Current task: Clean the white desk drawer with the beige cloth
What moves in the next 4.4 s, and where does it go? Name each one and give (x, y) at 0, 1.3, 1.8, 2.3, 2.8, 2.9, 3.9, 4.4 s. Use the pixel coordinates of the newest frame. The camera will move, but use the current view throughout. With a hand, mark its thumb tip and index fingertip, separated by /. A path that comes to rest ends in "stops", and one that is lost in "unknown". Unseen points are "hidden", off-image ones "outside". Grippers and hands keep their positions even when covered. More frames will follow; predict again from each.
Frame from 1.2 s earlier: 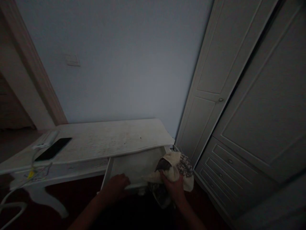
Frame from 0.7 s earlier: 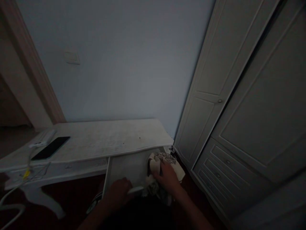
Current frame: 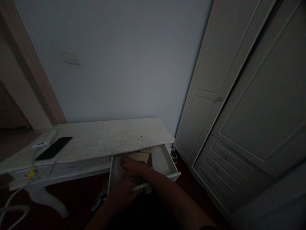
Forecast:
beige patterned cloth: (138, 162) hidden (136, 164) (153, 164) (129, 170) (131, 172) (145, 166) (151, 163)
white desk drawer: (142, 171) (142, 170) (141, 170) (140, 171) (139, 174) (138, 176) (140, 170) (140, 170)
left hand: (141, 190)/(139, 185) (140, 188)/(141, 185) (139, 183)/(143, 163) (152, 164)/(160, 158) (127, 181)/(135, 167) (127, 186)/(137, 172) unknown

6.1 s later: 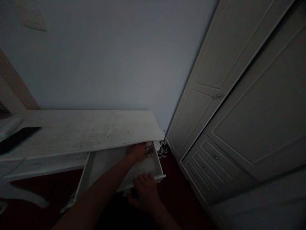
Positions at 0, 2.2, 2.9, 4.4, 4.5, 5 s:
beige patterned cloth: hidden hidden (130, 165) hidden (123, 151) (142, 154)
white desk drawer: (122, 172) (126, 168) (125, 167) (125, 168) (125, 167) (122, 167)

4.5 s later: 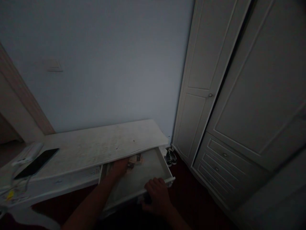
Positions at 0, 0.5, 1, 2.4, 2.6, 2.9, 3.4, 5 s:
beige patterned cloth: (131, 162) (150, 162) (151, 159) hidden (138, 180) (143, 177) (118, 188) (85, 206)
white desk drawer: (136, 176) (133, 177) (132, 179) (136, 175) (137, 176) (136, 175) (137, 176) (136, 182)
left hand: (128, 167)/(134, 156) (143, 166)/(149, 159) (152, 167)/(156, 156) unknown
right hand: (141, 204)/(146, 191) (140, 205)/(145, 191) (141, 206)/(146, 192) (143, 200)/(146, 190) (142, 201)/(145, 188) (142, 201)/(145, 190) (142, 202)/(146, 191) (144, 209)/(148, 197)

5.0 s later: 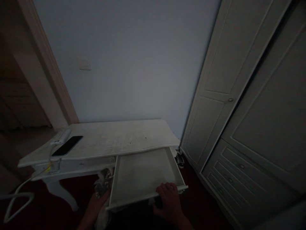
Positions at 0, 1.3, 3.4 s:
beige patterned cloth: (102, 188) (125, 185) (123, 180)
left hand: (113, 184)/(109, 184) (121, 193)/(126, 177) (127, 181)/(125, 174)

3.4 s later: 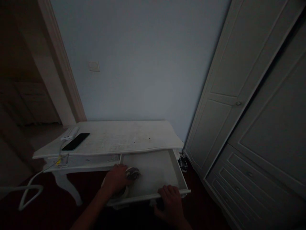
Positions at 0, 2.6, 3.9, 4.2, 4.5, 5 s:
beige patterned cloth: (125, 180) (139, 198) (177, 161) (172, 171) (167, 179) (164, 169)
left hand: (129, 181)/(127, 174) (130, 205)/(133, 195) (180, 160)/(177, 156) unknown
right hand: (155, 203)/(158, 195) (155, 206)/(157, 194) (190, 191)/(185, 187) (190, 193)/(184, 192) (189, 194)/(185, 191) (192, 184)/(190, 183)

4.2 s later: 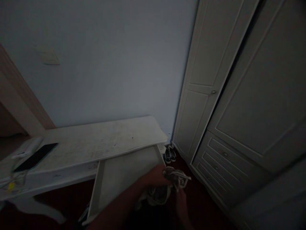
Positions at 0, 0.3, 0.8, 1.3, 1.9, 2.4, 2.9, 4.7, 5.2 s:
beige patterned cloth: (157, 166) (153, 175) (149, 166) (147, 164) (153, 176) (168, 167) (167, 171) (168, 164) (168, 159)
right hand: (175, 184)/(170, 184) (174, 185)/(171, 183) (175, 176)/(174, 175) (160, 182)/(159, 173) (163, 192)/(157, 166) (167, 172)/(174, 157) (164, 177)/(172, 159) (165, 155)/(164, 157) (165, 154)/(165, 149)

